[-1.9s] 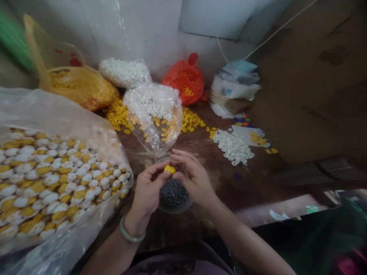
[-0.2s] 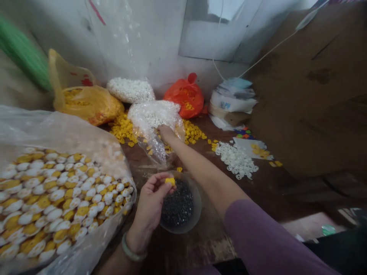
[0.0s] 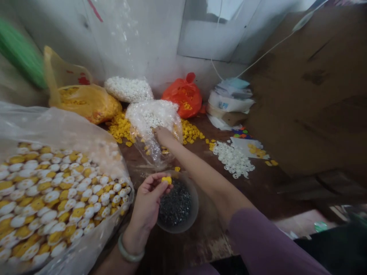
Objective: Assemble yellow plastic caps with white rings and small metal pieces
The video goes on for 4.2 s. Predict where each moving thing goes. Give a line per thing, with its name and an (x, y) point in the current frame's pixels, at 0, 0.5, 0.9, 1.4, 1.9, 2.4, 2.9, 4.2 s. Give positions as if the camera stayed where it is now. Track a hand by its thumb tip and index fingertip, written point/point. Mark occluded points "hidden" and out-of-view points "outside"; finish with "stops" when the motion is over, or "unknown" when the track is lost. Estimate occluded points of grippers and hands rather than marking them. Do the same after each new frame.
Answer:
yellow plastic cap: (167, 180) (172, 185) (175, 185) (177, 189) (175, 196) (160, 177) (157, 175) (159, 180)
white plastic ring: hidden hidden hidden (190, 169) (178, 192) hidden hidden hidden
left hand: (169, 181)/(165, 176) (174, 186)/(171, 180) (177, 188)/(172, 180) (178, 192)/(175, 187) (168, 196)/(177, 197) (162, 178)/(158, 174) (157, 175)/(156, 172) (164, 183)/(157, 178)
right hand: (154, 135)/(153, 135) (219, 152)/(213, 153) (200, 162)/(195, 159) (189, 169)/(188, 167) (179, 197)/(181, 192) (166, 141)/(163, 137) (153, 138)/(153, 137) (169, 176)/(158, 176)

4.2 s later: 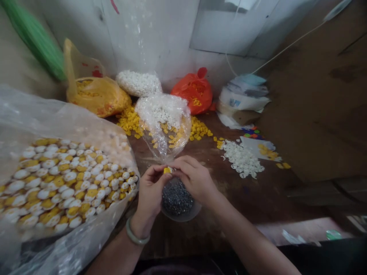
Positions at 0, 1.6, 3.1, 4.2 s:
yellow plastic cap: hidden hidden (169, 170) (177, 180)
left hand: (172, 173)/(165, 168) (138, 157)/(144, 154) (168, 170)/(168, 165) (176, 176)/(177, 174)
right hand: (177, 167)/(166, 166) (126, 141)/(129, 138) (173, 189)/(170, 190) (179, 170)/(174, 174)

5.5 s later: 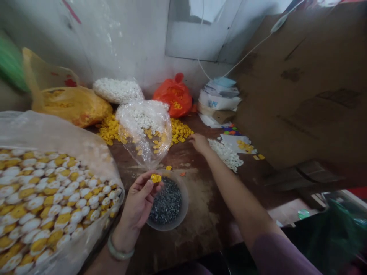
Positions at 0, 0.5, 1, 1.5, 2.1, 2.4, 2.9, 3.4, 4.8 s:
yellow plastic cap: (155, 178) (155, 178) (154, 179) (153, 179) (154, 180) (153, 181) (156, 180) (159, 182) (155, 192)
small yellow plastic insert: hidden (184, 149) (167, 168) (157, 178) hidden hidden hidden hidden hidden
left hand: (153, 180)/(152, 173) (152, 179)/(153, 172) (153, 182)/(152, 174) (152, 183)/(151, 176) (156, 182)/(152, 174) (152, 183)/(149, 176) (157, 182)/(155, 174) (161, 185)/(157, 176) (151, 192)/(157, 190)
right hand: (191, 141)/(188, 139) (183, 151)/(184, 149) (169, 171)/(165, 163) (153, 184)/(157, 176) (155, 183)/(154, 180) (153, 183)/(155, 175) (184, 162)/(181, 156) (204, 161)/(199, 160) (157, 192)/(158, 187)

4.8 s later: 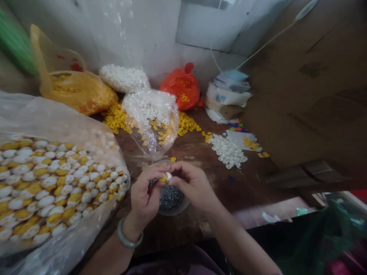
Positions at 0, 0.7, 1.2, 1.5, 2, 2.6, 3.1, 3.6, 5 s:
yellow plastic cap: (164, 179) (166, 186) (168, 190) (169, 192) (166, 187) (171, 174) (164, 168) (161, 167) (161, 165)
left hand: (160, 179)/(167, 177) (180, 206)/(174, 165) (165, 191)/(177, 171) (169, 192)/(179, 173) (174, 197)/(175, 165) (173, 178)/(171, 164) (164, 168)/(163, 164) (161, 167)/(161, 163) (160, 163)/(161, 162)
right hand: (166, 179)/(167, 175) (169, 189)/(160, 191) (169, 193)/(160, 194) (169, 195)/(158, 198) (162, 190)/(158, 192) (174, 175)/(169, 172) (188, 136)/(184, 135) (184, 141)/(180, 141) (146, 132)/(149, 131)

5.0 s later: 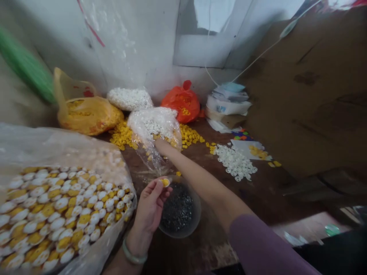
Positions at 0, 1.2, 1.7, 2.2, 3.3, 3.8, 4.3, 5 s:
yellow plastic cap: (165, 183) hidden hidden (179, 218) (168, 226) (154, 212) hidden hidden
white plastic ring: hidden hidden hidden (185, 219) (177, 225) (161, 213) hidden hidden

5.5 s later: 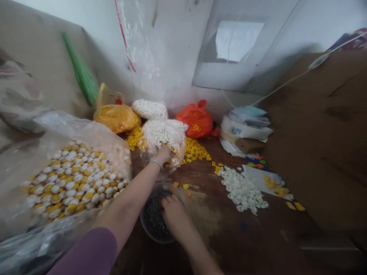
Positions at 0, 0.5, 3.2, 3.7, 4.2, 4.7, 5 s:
yellow plastic cap: hidden hidden hidden (164, 192) (164, 191) (157, 187) (160, 188)
right hand: (164, 207)/(160, 207) (163, 210)/(161, 209) (164, 209)/(157, 210) (178, 192)/(176, 192) (169, 197)/(161, 200) (168, 192)/(167, 194) (166, 190)/(163, 194)

